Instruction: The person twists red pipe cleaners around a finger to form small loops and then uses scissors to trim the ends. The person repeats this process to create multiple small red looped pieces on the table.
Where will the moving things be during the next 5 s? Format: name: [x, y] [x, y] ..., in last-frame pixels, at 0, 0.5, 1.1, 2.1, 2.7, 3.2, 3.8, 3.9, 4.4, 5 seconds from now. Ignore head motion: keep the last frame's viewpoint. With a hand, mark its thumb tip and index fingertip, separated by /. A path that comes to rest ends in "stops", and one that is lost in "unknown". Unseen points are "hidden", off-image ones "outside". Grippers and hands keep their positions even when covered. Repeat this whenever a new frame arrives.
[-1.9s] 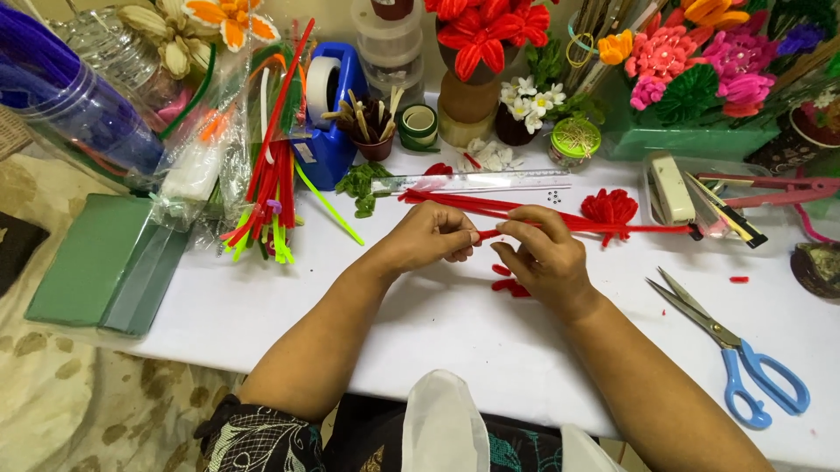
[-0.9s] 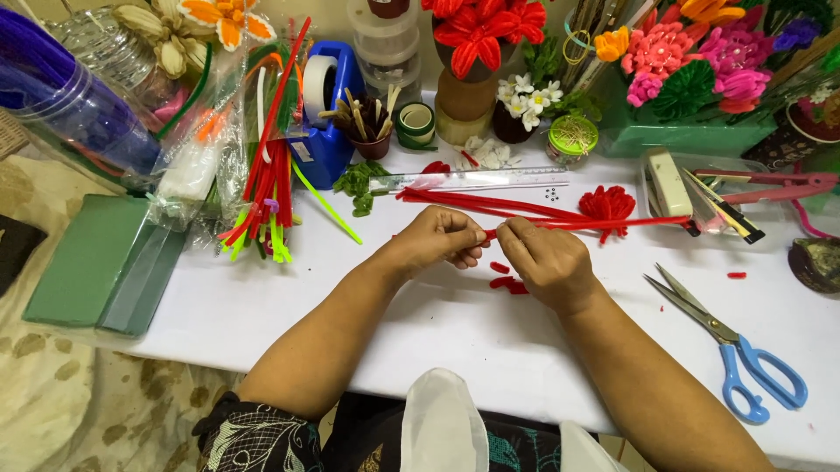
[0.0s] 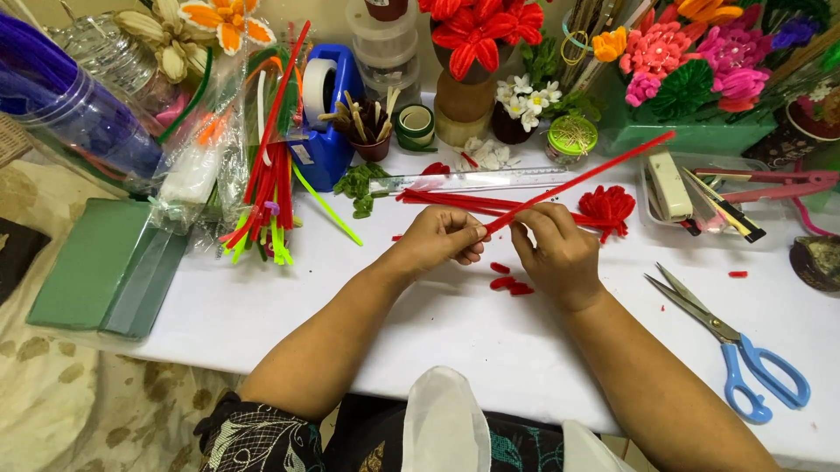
long red pipe cleaner: [575, 181] [569, 195] [571, 343] [500, 247] [624, 264] [559, 189] [575, 185] [549, 197] [559, 197] [473, 264]
left hand: [483, 231]/[487, 235] [480, 230]/[485, 235] [504, 278]/[509, 280] [496, 252]/[503, 254] [499, 227]/[509, 232] [491, 216]/[492, 218] [496, 232]/[497, 230] [500, 233]/[497, 230] [513, 240]/[507, 215] [450, 187]/[460, 176]
right hand: [516, 217]/[518, 219] [503, 227]/[504, 225] [508, 256]/[509, 264] [505, 251]/[504, 251] [504, 226]/[501, 223] [497, 217]/[496, 221] [502, 225]/[503, 229] [501, 227]/[501, 231] [512, 220]/[511, 226] [492, 270]/[491, 270]

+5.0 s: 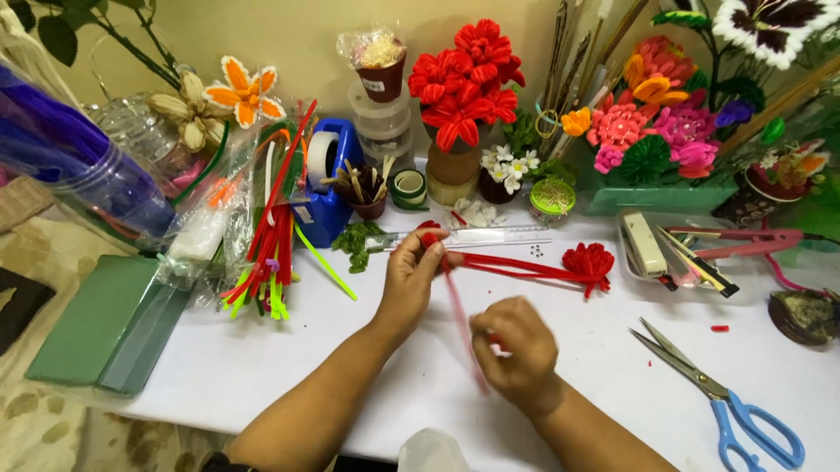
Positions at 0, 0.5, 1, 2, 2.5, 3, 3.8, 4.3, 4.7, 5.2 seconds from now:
blue-handled scissors: [721, 392] [721, 392] [721, 392] [721, 392] [721, 392] [721, 392] [722, 397] [700, 402] [543, 382] [503, 357]
long red pipe cleaner: [461, 317] [478, 285] [479, 282] [459, 296] [464, 267] [482, 301] [484, 259] [514, 262] [531, 258] [548, 307]
left hand: [439, 245]/[447, 235] [486, 303]/[480, 245] [486, 292]/[485, 292] [471, 304]/[472, 309] [469, 280]/[475, 279] [458, 261]/[449, 251] [426, 267]/[441, 253] [450, 281]/[460, 275] [465, 281]/[467, 285] [488, 309]/[487, 315]
right hand: [477, 323]/[475, 324] [479, 286]/[475, 281] [490, 279]/[491, 280] [479, 302]/[476, 299] [493, 273]/[484, 267] [466, 302]/[462, 282] [754, 450]/[761, 419] [731, 467]/[722, 441] [561, 433]/[543, 418] [509, 393]/[501, 407]

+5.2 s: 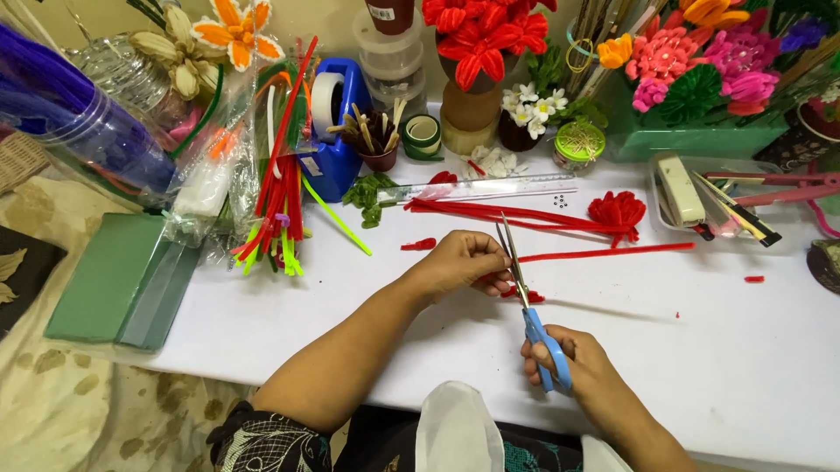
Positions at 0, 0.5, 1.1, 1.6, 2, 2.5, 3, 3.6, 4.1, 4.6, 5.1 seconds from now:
blue-handled scissors: [528, 309] [526, 307] [574, 337] [663, 319] [675, 309] stops
long red pipe cleaner: [597, 253] [574, 251] [577, 266] [577, 266] [577, 266] [577, 266] [577, 266] [577, 266] [547, 260] [612, 242] [612, 242]
red pipe cleaner petal: hidden hidden [481, 231] [469, 236] [492, 273] [523, 233] [521, 243] [517, 237] [436, 224] stops
small folded red pipe cleaner piece: [509, 275] [509, 275] [509, 275] [509, 275] [509, 275] [509, 275] [509, 275] [509, 275] [509, 275] [511, 272] [508, 250]
left hand: [510, 261]/[509, 268] [508, 262]/[506, 271] [483, 228]/[486, 229] [496, 243]/[488, 205] [517, 290]/[524, 199] [518, 251]/[518, 243] [515, 252]/[515, 260] [508, 253]/[508, 255] [427, 231]/[429, 226] [423, 249]/[423, 236] [501, 255]/[503, 231]
right hand: [533, 345]/[524, 358] [534, 338]/[534, 361] [592, 392]/[591, 390] [691, 388]/[706, 331] [500, 275]/[490, 259] [523, 237]/[520, 234] [521, 234]/[522, 240] [549, 218]/[534, 195] [547, 269]/[542, 265] [523, 277]/[521, 273] [515, 264]/[510, 235]

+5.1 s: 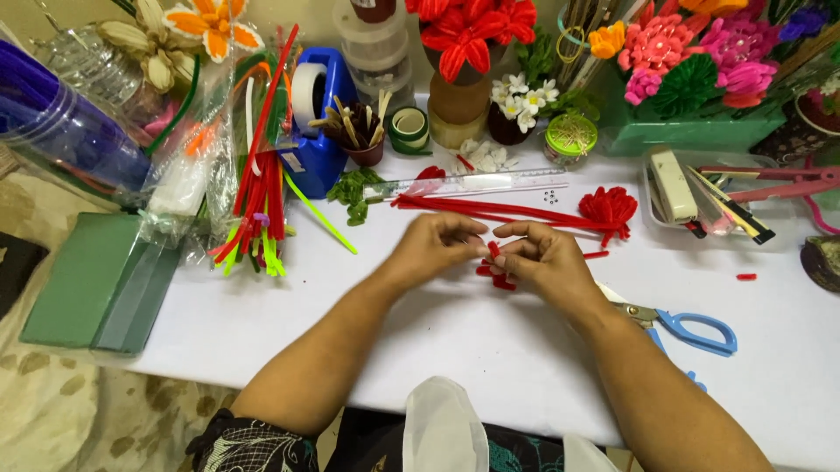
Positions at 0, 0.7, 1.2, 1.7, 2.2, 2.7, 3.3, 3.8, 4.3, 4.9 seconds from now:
small folded red pipe cleaner piece: [493, 249] [495, 248] [494, 252] [477, 232] [476, 228] [469, 220] [478, 229] [495, 238] stops
small folded red pipe cleaner piece: hidden hidden hidden hidden hidden [505, 276] [495, 246] stops
small folded red pipe cleaner piece: [484, 270] [484, 270] [484, 270] [484, 270] [488, 275] [467, 288] stops
left hand: [485, 256]/[487, 230] [499, 249]/[495, 253] [486, 259]/[486, 258] [475, 223]/[478, 223] [474, 219]/[471, 213] [465, 214]/[464, 206] [474, 221]/[472, 214] [491, 235]/[486, 228] [498, 240]/[494, 231] [492, 250]/[470, 182]
right hand: [499, 265]/[495, 234] [506, 259]/[501, 236] [509, 255]/[510, 238] [510, 261]/[507, 254] [494, 272]/[489, 267] [510, 276]/[504, 269] [502, 255]/[499, 244] [502, 248]/[509, 234] [506, 248]/[516, 233] [500, 256]/[504, 234]

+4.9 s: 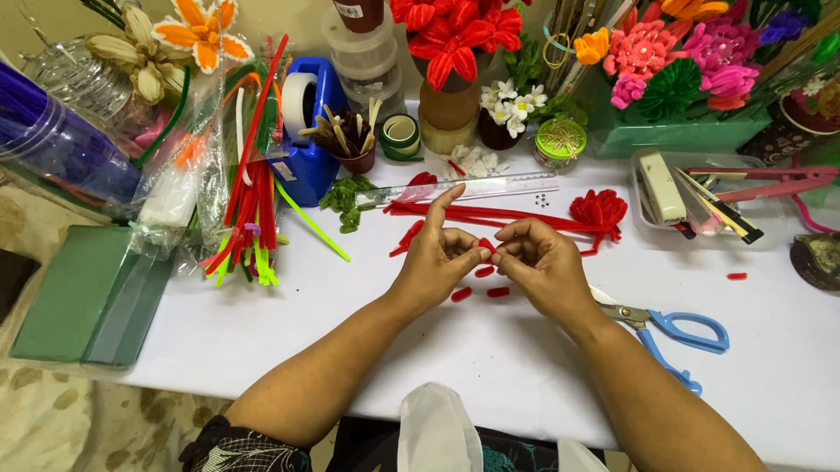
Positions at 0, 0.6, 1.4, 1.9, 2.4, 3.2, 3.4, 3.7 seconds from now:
small folded red pipe cleaner piece: [487, 245] [488, 258] [489, 268] [492, 251] [492, 263] [449, 213] [410, 182] [395, 175]
small folded red pipe cleaner piece: [492, 250] [493, 262] [493, 272] [496, 255] [496, 265] hidden hidden hidden
left hand: [484, 255]/[461, 188] [486, 267]/[480, 197] [483, 278]/[492, 214] [491, 257]/[494, 245] [488, 253]/[491, 255] [446, 209]/[448, 209] [404, 179]/[409, 180] [388, 170]/[394, 173]
right hand: [493, 260]/[496, 238] [500, 273]/[494, 252] [500, 282]/[494, 265] [499, 267]/[497, 242] [503, 275]/[498, 247] [503, 293]/[502, 288] [491, 276]/[485, 268] [493, 274]/[488, 271]

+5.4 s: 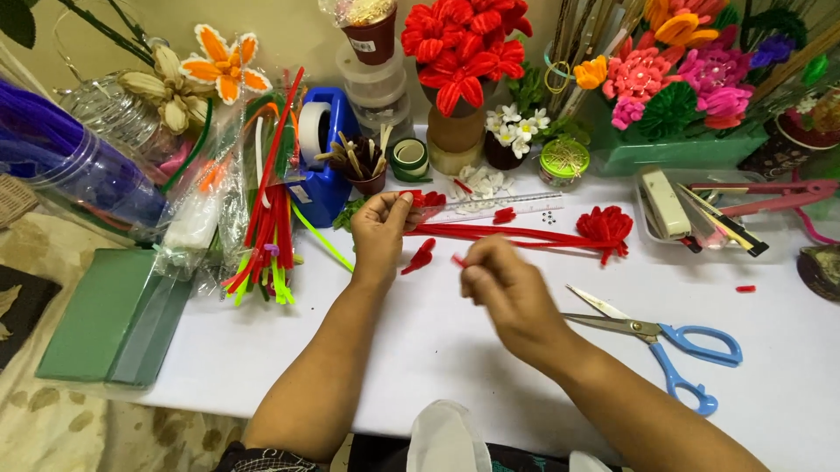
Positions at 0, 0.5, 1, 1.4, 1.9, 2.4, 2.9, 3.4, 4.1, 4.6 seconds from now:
long red pipe cleaner: [462, 264] [484, 268] [504, 271] [518, 274] [496, 252] [497, 252] [493, 252] [501, 248] [510, 261] [496, 257]
small folded red pipe cleaner piece: [415, 199] [425, 204] [429, 208] [446, 222] [476, 242] [483, 247] [479, 247] [487, 244] [490, 254] [490, 261]
left hand: [409, 197]/[413, 199] [417, 201]/[420, 204] [421, 204]/[423, 209] [441, 216]/[442, 222] [474, 240]/[471, 243] [487, 253]/[482, 252] [487, 255]/[477, 254] [487, 260]/[471, 205] [482, 267]/[477, 208] [489, 272]/[481, 209]

